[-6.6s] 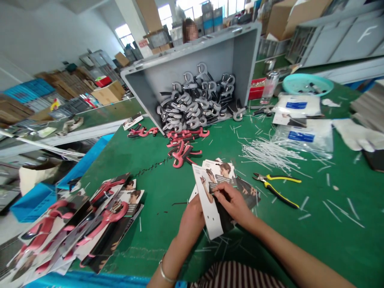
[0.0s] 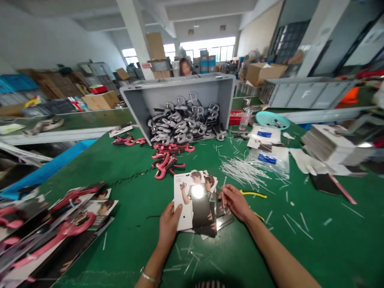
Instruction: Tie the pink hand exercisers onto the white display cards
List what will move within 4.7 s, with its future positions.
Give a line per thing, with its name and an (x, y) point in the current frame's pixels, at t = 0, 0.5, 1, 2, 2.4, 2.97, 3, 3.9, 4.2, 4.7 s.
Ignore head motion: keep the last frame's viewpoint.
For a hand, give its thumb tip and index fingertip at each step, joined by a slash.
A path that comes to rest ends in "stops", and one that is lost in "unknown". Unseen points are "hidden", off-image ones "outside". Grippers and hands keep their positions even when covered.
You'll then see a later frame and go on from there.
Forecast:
white printed display card: (192, 202) (189, 195) (198, 217) (201, 207) (204, 211) (197, 216) (195, 216) (186, 202) (196, 204) (192, 200)
pink hand exerciser: (164, 168) (164, 168) (164, 168) (164, 168) (164, 168) (164, 168) (164, 168) (164, 168) (164, 167) (198, 178)
white zip tie: (224, 190) (220, 196) (208, 194) (197, 176) (193, 184) hidden hidden hidden hidden hidden
left hand: (183, 204)/(182, 201) (172, 210)/(173, 204) (184, 198)/(190, 197) (186, 196)/(186, 194) (180, 210)/(183, 214) (186, 203)/(187, 201) (186, 203)/(186, 197) (166, 198)/(165, 199) (180, 212)/(179, 213) (178, 189)/(176, 176)
right hand: (226, 187)/(223, 189) (225, 187)/(225, 188) (207, 195)/(205, 191) (190, 182)/(194, 185) (187, 188)/(191, 191) (189, 194)/(188, 194) (188, 197)/(187, 194) (181, 172)/(178, 171) (164, 164)/(161, 164) (201, 173)/(199, 179)

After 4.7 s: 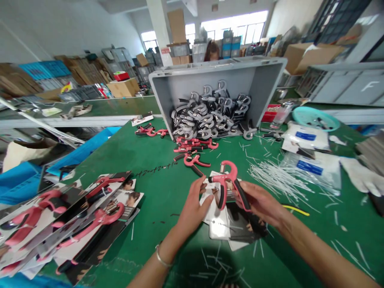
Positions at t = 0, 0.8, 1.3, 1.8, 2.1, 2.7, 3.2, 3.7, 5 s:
white printed display card: (227, 212) (229, 217) (229, 218) (228, 217) (228, 217) (220, 206) (220, 214) (220, 212) (218, 209)
pink hand exerciser: (229, 184) (228, 208) (227, 209) (227, 208) (226, 208) (223, 204) (223, 208) (224, 206) (225, 205)
left hand: (209, 197)/(206, 181) (224, 197)/(229, 196) (227, 199)/(230, 200) (225, 200)/(230, 202) (226, 202)/(230, 203) (231, 225)/(234, 229) (221, 234)/(214, 224) (214, 225)/(220, 225) (222, 227)/(227, 217)
right hand: (240, 184)/(235, 189) (229, 209)/(228, 212) (229, 209)/(228, 213) (228, 208)/(226, 210) (227, 204)/(226, 208) (228, 201)/(226, 200) (228, 234)/(228, 236) (226, 227)/(222, 229) (225, 228)/(227, 228)

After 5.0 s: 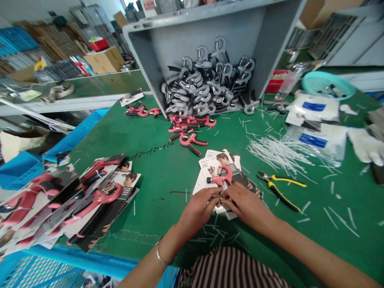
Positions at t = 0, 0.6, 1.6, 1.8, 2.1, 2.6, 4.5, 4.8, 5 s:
white printed display card: (215, 184) (216, 184) (224, 187) (226, 186) (222, 185) (219, 187) (207, 165) (161, 169) (150, 177)
pink hand exerciser: (223, 181) (223, 181) (223, 180) (225, 179) (221, 180) (220, 181) (209, 164) (162, 169) (149, 175)
yellow and black cutting pliers: (278, 185) (278, 185) (273, 184) (279, 185) (274, 187) (245, 187) hidden (248, 197) (267, 198)
left hand: (219, 200)/(224, 191) (221, 205)/(219, 193) (212, 193)/(209, 185) (213, 188)/(213, 186) (209, 182)/(207, 178) (210, 183)/(207, 176) (203, 175)/(197, 170) (140, 177)/(137, 170) (106, 191)/(93, 179)
right hand: (222, 201)/(224, 201) (222, 197)/(222, 200) (263, 196)/(270, 175) (281, 191)/(284, 180) (273, 193)/(264, 192) (247, 191)/(237, 174) unknown

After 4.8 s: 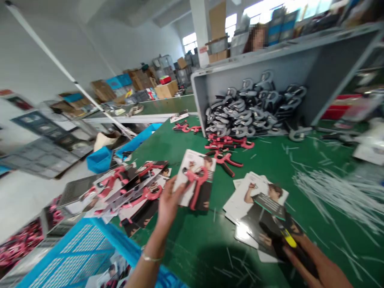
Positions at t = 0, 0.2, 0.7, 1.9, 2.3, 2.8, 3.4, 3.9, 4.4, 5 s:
white printed display card: (194, 181) (184, 185) stops
white printed display card: (262, 214) (262, 214) (266, 211) (263, 217) (253, 221) (250, 215) (261, 229) (270, 232) (264, 232) (262, 233)
pink hand exerciser: (196, 181) (184, 184) stops
yellow and black cutting pliers: (292, 241) (322, 253) (330, 259) stops
white zip tie: hidden hidden hidden (295, 187) (278, 202) (271, 221) (272, 218) (266, 216) hidden hidden
left hand: (183, 184)/(180, 177) (159, 189)/(153, 178) (244, 202)/(236, 203) (244, 217)/(245, 213) (235, 222)/(237, 213) (235, 211)/(239, 208) (248, 228)/(251, 225) (252, 249)/(263, 251) (248, 234)/(257, 238) (249, 236)/(257, 241)
right hand: (286, 255)/(283, 239) (318, 261)/(326, 243) (315, 199)/(315, 201) (292, 197)/(291, 203) (265, 205)/(265, 207) (256, 215)/(254, 215) (260, 218)/(258, 220) (267, 217)/(266, 218) (266, 222)/(263, 224) (265, 221)/(262, 220)

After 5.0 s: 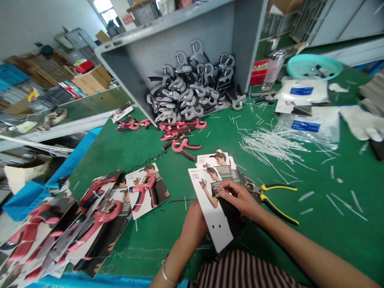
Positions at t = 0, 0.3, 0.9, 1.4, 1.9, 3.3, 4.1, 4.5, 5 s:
white printed display card: (216, 206) (214, 208) (213, 211) (215, 211) (218, 202) (214, 192) (216, 193) (226, 224) (227, 221)
white zip tie: hidden hidden hidden hidden hidden hidden (276, 198) (241, 197) (228, 210)
left hand: (214, 209)/(220, 211) (212, 209)/(219, 211) (210, 212)/(216, 212) (210, 214)/(218, 214) (207, 202)/(207, 191) (199, 190)/(201, 186) (188, 186)/(192, 189) (212, 190)/(211, 200) (212, 186)/(213, 197)
right hand: (221, 192)/(219, 192) (221, 193)/(218, 192) (222, 195)/(217, 199) (223, 196)/(216, 198) (221, 202)/(217, 201) (268, 147)/(266, 149) (242, 194)/(240, 188) (227, 197)/(224, 194) (218, 202)/(214, 203)

